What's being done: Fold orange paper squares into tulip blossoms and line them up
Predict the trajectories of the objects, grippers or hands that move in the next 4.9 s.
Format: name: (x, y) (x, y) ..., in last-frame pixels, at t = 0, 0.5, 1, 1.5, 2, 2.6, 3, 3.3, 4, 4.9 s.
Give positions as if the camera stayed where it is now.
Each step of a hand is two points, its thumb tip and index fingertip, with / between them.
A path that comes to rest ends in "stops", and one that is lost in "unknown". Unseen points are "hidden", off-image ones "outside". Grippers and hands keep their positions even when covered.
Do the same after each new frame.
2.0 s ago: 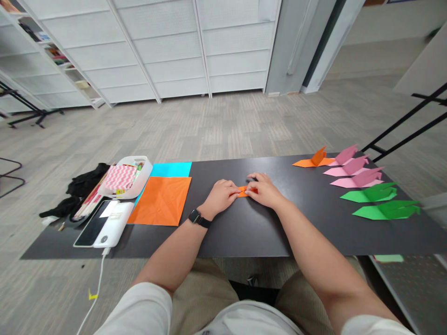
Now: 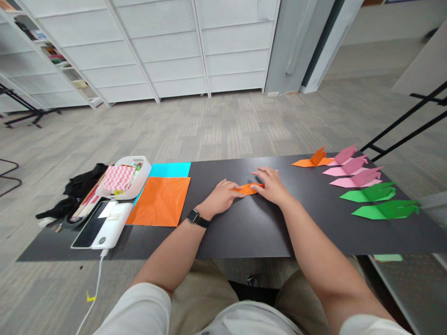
folded orange origami paper: (247, 190) (243, 191) (238, 191) (243, 192) (244, 192) (242, 192) (241, 191) (240, 178) (235, 181) (235, 183)
left hand: (234, 196)/(245, 198) (238, 200)/(241, 199) (230, 200)/(232, 200) (242, 198)/(245, 193) (239, 194)/(243, 195) (239, 191)/(240, 193) (241, 194)/(242, 191) (232, 181)/(233, 183) (234, 182)/(232, 182) (237, 184)/(238, 180)
right hand: (252, 186)/(251, 175) (247, 192)/(241, 186) (246, 192)/(241, 185) (246, 193)/(241, 187) (248, 187)/(245, 187) (247, 190)/(246, 191) (245, 191)/(245, 192) (253, 176)/(252, 168) (240, 186)/(240, 181) (244, 187)/(237, 183)

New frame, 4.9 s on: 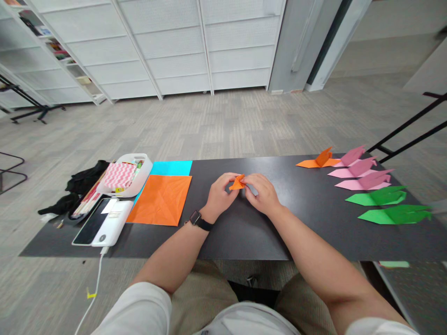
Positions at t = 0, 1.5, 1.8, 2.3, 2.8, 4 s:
folded orange origami paper: (237, 183) (242, 183) (241, 188) (242, 193) (242, 195) (244, 199)
left hand: (239, 184)/(241, 181) (243, 187)/(240, 189) (243, 189)/(238, 194) (246, 193)/(236, 197) (246, 195)/(238, 199) (248, 198)/(238, 201)
right hand: (247, 188)/(239, 184) (246, 185)/(247, 188) (244, 186)/(244, 185) (244, 184)/(242, 187) (246, 182)/(243, 185) (252, 175)/(247, 176)

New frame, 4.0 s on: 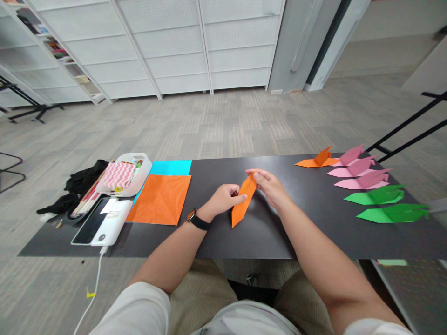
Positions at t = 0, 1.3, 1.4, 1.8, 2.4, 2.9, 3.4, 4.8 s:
left hand: (247, 197)/(238, 200) (237, 191)/(239, 190) (237, 190)/(240, 190) (240, 192)/(243, 194) (233, 201)/(240, 199) (236, 198)/(241, 197) (234, 196)/(239, 194) (236, 193)/(239, 185)
right hand: (251, 175)/(246, 175) (246, 188)/(244, 189) (247, 188)/(244, 189) (246, 189)/(244, 190) (248, 193)/(242, 196) (250, 196)/(240, 194) (248, 193)/(242, 195) (245, 190)/(245, 183)

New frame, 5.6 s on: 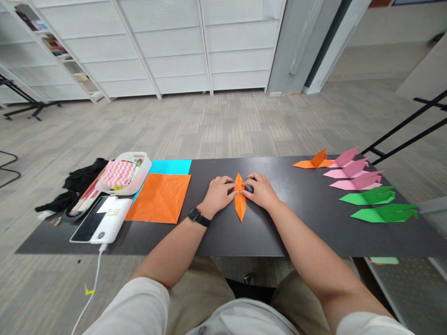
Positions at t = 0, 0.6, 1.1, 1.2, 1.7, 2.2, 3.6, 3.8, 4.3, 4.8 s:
folded orange origami paper: (240, 196) (240, 196) (241, 190) (241, 187) (239, 178) (242, 193) (239, 187) (240, 184) (240, 175) (245, 173)
left hand: (236, 192)/(238, 186) (236, 194)/(237, 186) (234, 188)/(238, 184) (233, 188)/(241, 182) (237, 184)/(236, 182) (238, 183)/(239, 182) (238, 184)/(238, 184) (237, 184)/(237, 182) (236, 182)/(236, 181) (238, 184)/(235, 177)
right hand: (242, 191)/(243, 186) (244, 193)/(242, 186) (245, 187)/(243, 188) (246, 184)/(243, 186) (243, 187)/(241, 180) (245, 182)/(244, 180) (243, 184)/(241, 183) (245, 183)/(243, 184) stops

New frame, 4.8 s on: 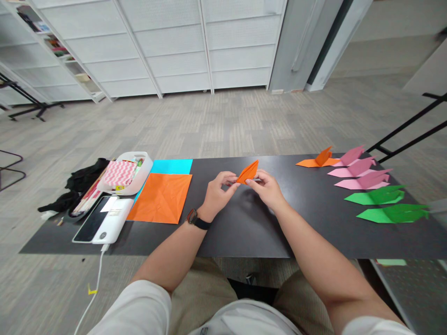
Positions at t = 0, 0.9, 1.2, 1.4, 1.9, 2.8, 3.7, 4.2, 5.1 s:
folded orange origami paper: (247, 173) (243, 181) (243, 180) (242, 182) (237, 183) (239, 196) (240, 200) (238, 199) (238, 195)
left hand: (239, 184)/(237, 177) (239, 185)/(237, 182) (235, 181)/(234, 182) (235, 182)/(234, 184) (228, 178)/(229, 181) (236, 185)/(236, 185) (240, 189)/(242, 187) (239, 188)/(241, 186) (238, 186)/(238, 186)
right hand: (245, 181)/(247, 183) (247, 180)/(247, 182) (248, 180)/(248, 180) (247, 181)/(247, 182) (248, 179)/(247, 175) (242, 194)/(244, 190) (251, 185)/(247, 177) (251, 186)/(249, 188) (247, 184)/(246, 177)

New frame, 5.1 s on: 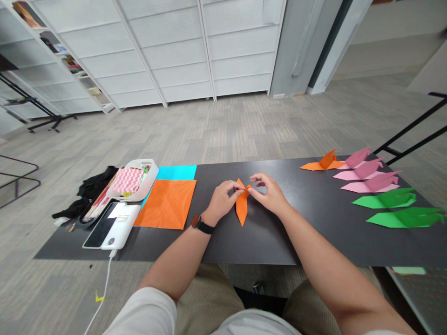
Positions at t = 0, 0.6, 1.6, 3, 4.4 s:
folded orange origami paper: (242, 200) (244, 198) (242, 195) (246, 195) (331, 172)
left hand: (242, 190)/(242, 191) (244, 191)/(243, 192) (241, 188)/(240, 189) (241, 195)/(240, 194) (235, 183)/(235, 184)
right hand: (250, 189)/(250, 182) (250, 190)/(248, 190) (250, 188)/(250, 187) (252, 194)/(253, 194) (342, 178)/(341, 179)

